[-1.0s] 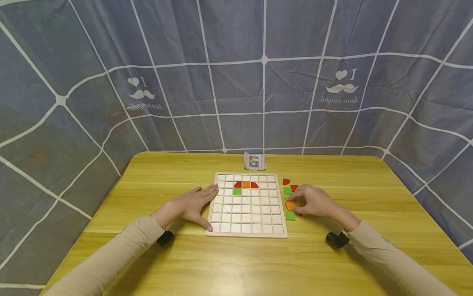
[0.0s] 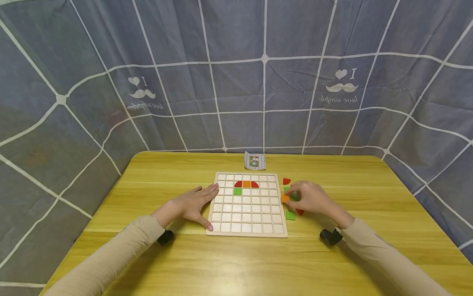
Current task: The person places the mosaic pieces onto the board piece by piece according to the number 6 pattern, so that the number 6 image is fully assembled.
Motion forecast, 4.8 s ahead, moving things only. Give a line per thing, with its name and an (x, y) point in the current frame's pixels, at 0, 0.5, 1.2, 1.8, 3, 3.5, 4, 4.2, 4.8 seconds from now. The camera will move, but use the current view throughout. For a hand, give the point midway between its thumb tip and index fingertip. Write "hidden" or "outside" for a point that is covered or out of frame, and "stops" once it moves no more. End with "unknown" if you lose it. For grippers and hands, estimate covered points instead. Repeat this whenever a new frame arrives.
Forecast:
orange square tile: (285, 199) (273, 194) (251, 192) (240, 195) (238, 199) (237, 204) stops
right hand: (283, 200) (269, 197) (248, 194) (237, 196) (235, 201) (239, 198) (248, 192) (254, 193) (284, 199)

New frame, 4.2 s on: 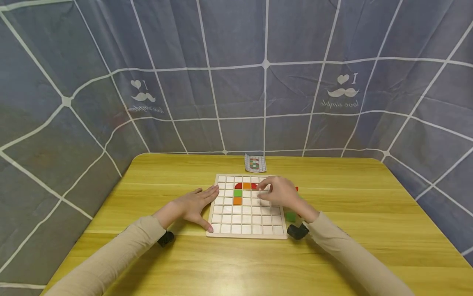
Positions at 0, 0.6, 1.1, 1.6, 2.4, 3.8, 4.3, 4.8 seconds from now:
green square tile: (298, 198) (298, 198) (298, 198) (298, 198) (301, 201) (292, 200) (280, 200) (268, 202)
right hand: (256, 194) (286, 200) (301, 203) (305, 206) (307, 207) (296, 205) (283, 205) (270, 206)

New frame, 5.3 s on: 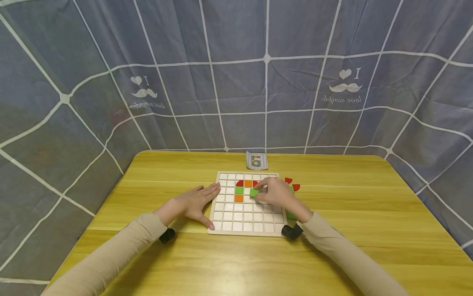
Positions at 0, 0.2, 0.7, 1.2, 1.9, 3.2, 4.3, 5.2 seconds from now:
green square tile: (254, 192) (252, 194) (248, 198) stops
right hand: (252, 195) (250, 196) (246, 199) (247, 200) (247, 199) (287, 185) (293, 189) (294, 189)

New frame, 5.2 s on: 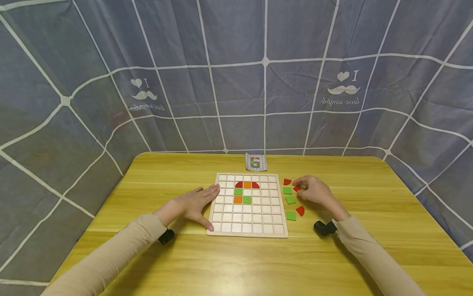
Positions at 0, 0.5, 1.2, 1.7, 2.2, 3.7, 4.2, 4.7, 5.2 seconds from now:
red quarter-circle tile: (297, 188) (297, 188) (298, 187) (293, 187) (283, 191) (257, 199) stops
right hand: (293, 189) (294, 189) (294, 189) (289, 189) (278, 192) (252, 201) (253, 202) (259, 197) (273, 192)

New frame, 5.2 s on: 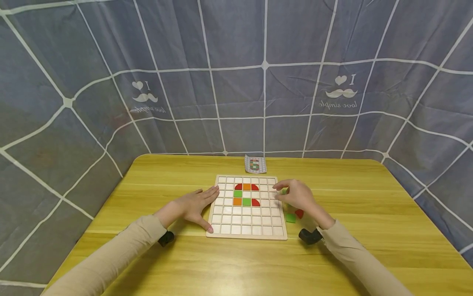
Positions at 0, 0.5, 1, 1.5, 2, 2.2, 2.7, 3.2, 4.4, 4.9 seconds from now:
green square tile: (289, 202) (289, 202) (289, 202) (290, 202) (289, 202) (290, 203) (289, 204) (288, 202) (268, 206) (260, 209)
right hand: (272, 194) (284, 196) (288, 203) (288, 204) (289, 204) (289, 204) (289, 204) (288, 204) (267, 208) (259, 211)

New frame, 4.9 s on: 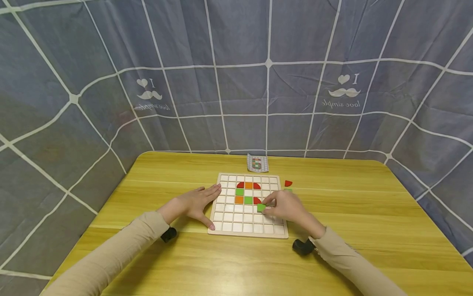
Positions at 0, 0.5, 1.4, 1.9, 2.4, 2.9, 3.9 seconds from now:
right hand: (260, 209) (257, 211) (258, 210) (272, 205) (286, 202) (297, 206) (298, 215)

